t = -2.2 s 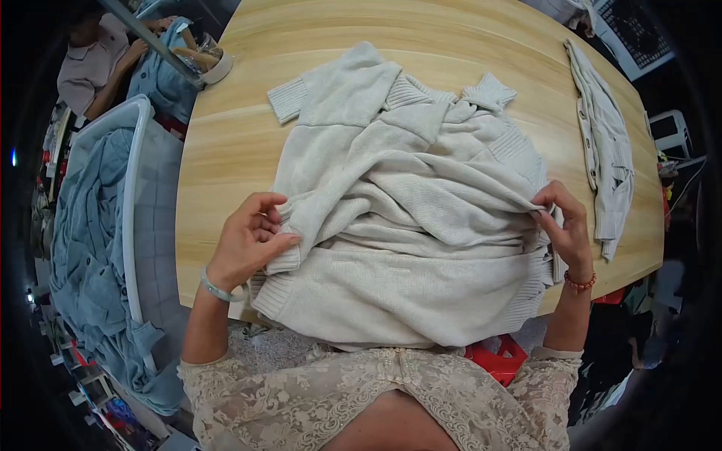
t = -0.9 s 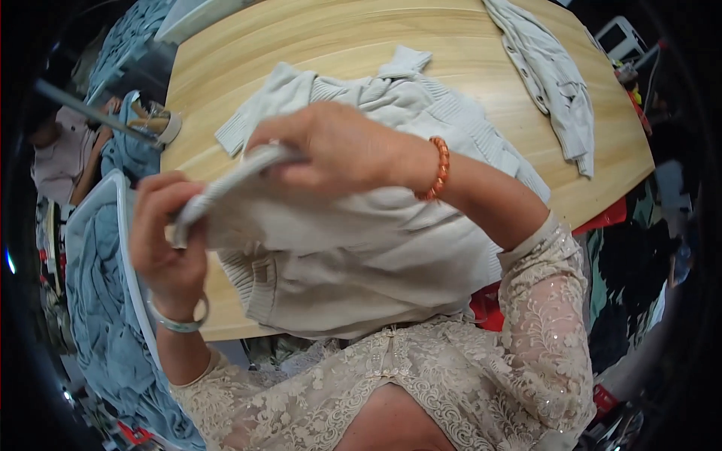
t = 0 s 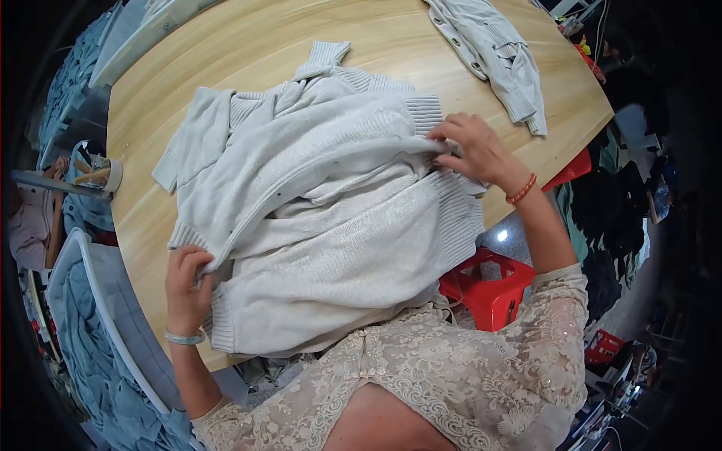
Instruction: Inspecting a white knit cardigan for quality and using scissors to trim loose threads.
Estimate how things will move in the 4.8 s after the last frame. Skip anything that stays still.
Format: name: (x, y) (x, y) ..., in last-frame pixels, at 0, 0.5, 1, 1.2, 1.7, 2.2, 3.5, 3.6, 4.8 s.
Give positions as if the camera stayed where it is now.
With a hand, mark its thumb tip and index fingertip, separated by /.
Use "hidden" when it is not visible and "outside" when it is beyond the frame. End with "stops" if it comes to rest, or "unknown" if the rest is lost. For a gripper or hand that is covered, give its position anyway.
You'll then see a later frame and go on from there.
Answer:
white knit button cardigan: (333, 201) (334, 212) (334, 210) (325, 221) (314, 235) (303, 235) (332, 221) (334, 220) (302, 239)
left hand: (203, 275)/(206, 260) (213, 285)/(209, 260) (223, 301)/(209, 274) (212, 305)/(204, 287) (226, 288)/(220, 279) (223, 289)/(220, 284) (218, 275)/(218, 268) (217, 279)/(218, 269) (224, 280)/(225, 274)
right hand: (445, 159)/(437, 139) (463, 159)/(460, 150) (438, 195)/(445, 167) (444, 185)/(447, 173) (501, 139)/(502, 133) (258, 289)/(237, 271) (240, 289)/(231, 275) (240, 290)/(231, 275) (249, 281)/(240, 274)

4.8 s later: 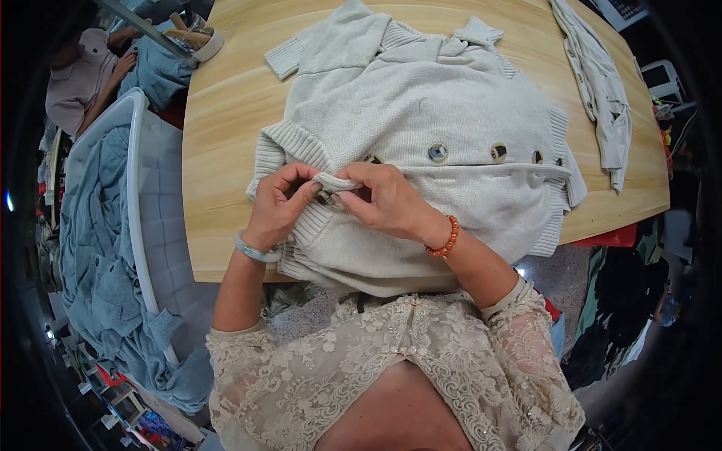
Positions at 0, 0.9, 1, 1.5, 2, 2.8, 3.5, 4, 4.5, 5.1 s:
white knit button cardigan: (423, 175) (439, 169) (439, 169) (443, 173) (430, 162) (451, 159) (467, 160) (457, 153) (456, 153) (469, 191)
left hand: (314, 184)/(318, 178) (370, 169)/(368, 165) (372, 163)/(370, 162) (362, 185)/(371, 170) (357, 174)/(368, 168) (423, 161)/(428, 145) (421, 179)/(433, 163) (419, 158)/(425, 156) (423, 166)/(420, 163) (483, 157)/(481, 149)
right hand: (349, 194)/(341, 183) (389, 188)/(387, 180) (386, 187)/(384, 174) (380, 189)/(385, 171) (398, 187)/(388, 175) (448, 193)/(448, 190) (431, 188)/(442, 167) (444, 184)/(445, 169) (451, 183)/(454, 174) (501, 187)/(503, 185)

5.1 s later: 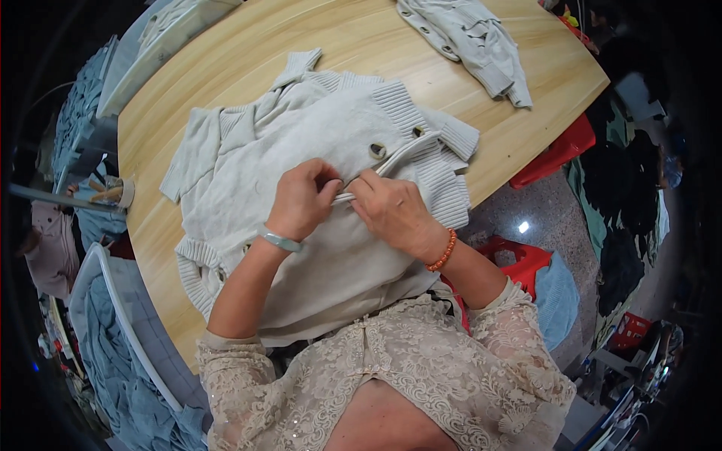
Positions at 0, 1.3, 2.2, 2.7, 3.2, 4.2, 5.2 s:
white knit button cardigan: (333, 220) (326, 222) (357, 207) (360, 203) (355, 208) (360, 209) (316, 177)
left hand: (333, 181)/(330, 176) (321, 202)/(332, 193) (355, 164)/(354, 152) (372, 160)/(371, 161) (370, 165)/(370, 164) (366, 177)/(366, 175) (426, 150)/(420, 151)
right hand: (360, 198)/(360, 197) (361, 194)/(344, 184) (401, 181)/(399, 172) (388, 186)/(385, 173) (381, 191)/(386, 164) (396, 188)/(388, 177) (436, 170)/(433, 153)

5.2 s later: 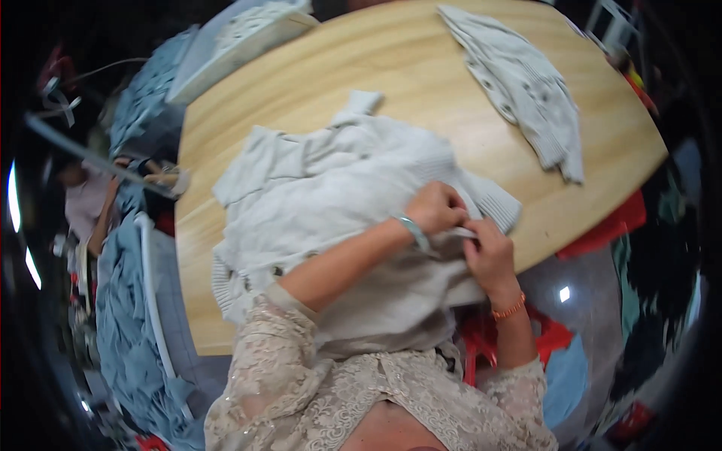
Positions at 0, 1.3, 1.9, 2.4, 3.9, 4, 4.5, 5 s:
white knit button cardigan: (355, 220) (378, 270) (377, 214) (547, 223) (496, 78) stops
white knit button cardigan: hidden hidden (313, 320) (313, 320) (320, 265) (324, 269) (299, 268) (331, 244)
left hand: (463, 216)/(458, 215) (440, 228)/(448, 223) (271, 233)/(255, 208) (460, 326)/(494, 218) (284, 320)/(278, 296) (288, 328)/(287, 304) (187, 205)/(190, 189) (240, 295)/(237, 280)
right hand: (467, 238)/(467, 221) (457, 237)/(454, 240) (550, 211)/(553, 178) (507, 287)/(541, 210) (435, 261)/(420, 234) (439, 254)/(422, 233) (461, 133)/(456, 123) (448, 177)/(451, 164)

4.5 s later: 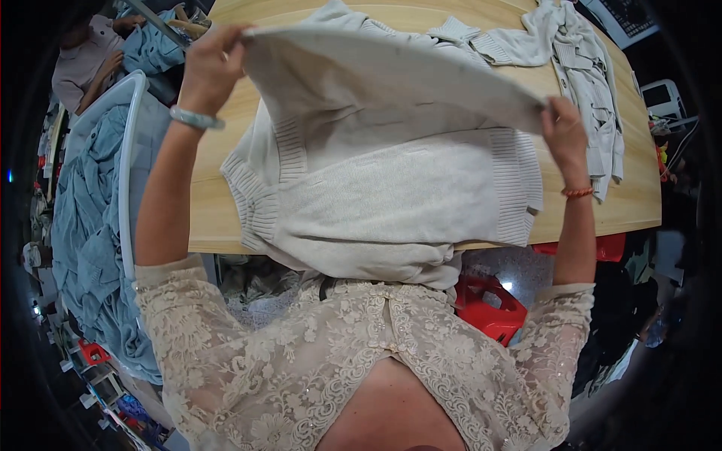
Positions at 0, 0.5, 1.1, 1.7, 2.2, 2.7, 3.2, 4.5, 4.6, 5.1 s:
white knit button cardigan: (395, 158) (422, 146) (415, 153) (373, 162) (372, 156) (383, 156) (394, 158) (417, 158) (419, 155) (415, 151)
left hand: (237, 47)/(250, 29) (257, 177)/(262, 157) (253, 217)/(251, 209) (286, 177)/(284, 172) (273, 175)/(272, 166) (287, 170)/(289, 167) (286, 194)/(293, 174) (333, 144)/(331, 140) (331, 145)/(329, 143) (319, 170)/(327, 156)
right hand: (547, 110)/(547, 100) (514, 137)/(520, 127) (527, 154)/(527, 146) (385, 156)/(377, 137) (304, 191)/(302, 181) (299, 198)/(292, 178) (302, 196)/(301, 172) (355, 172)/(353, 164) (351, 172)/(349, 162) (333, 177)/(342, 162)

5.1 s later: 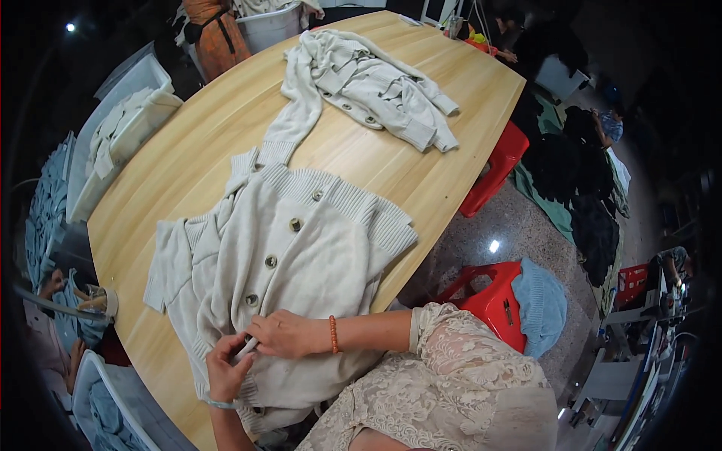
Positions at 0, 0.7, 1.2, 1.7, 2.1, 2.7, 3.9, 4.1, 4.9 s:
white knit button cardigan: (288, 288) (287, 294) (279, 288) (296, 272) (298, 272) (299, 283) (300, 306) (301, 305) (303, 289)
left hand: (249, 352)/(246, 339) (247, 350)/(241, 348) (258, 308)/(258, 296) (253, 305)/(254, 308) (252, 321)/(256, 312) (250, 331)/(243, 334) (299, 298)/(298, 284) (288, 299)/(292, 286) (287, 278)/(287, 262)
right hand: (262, 348)/(257, 334) (272, 346)/(273, 338) (285, 311)/(281, 308) (273, 315)/(271, 306) (280, 320)/(279, 311) (286, 318)/(287, 312) (310, 296)/(304, 278) (312, 290)/(302, 279) (327, 274)/(329, 269)

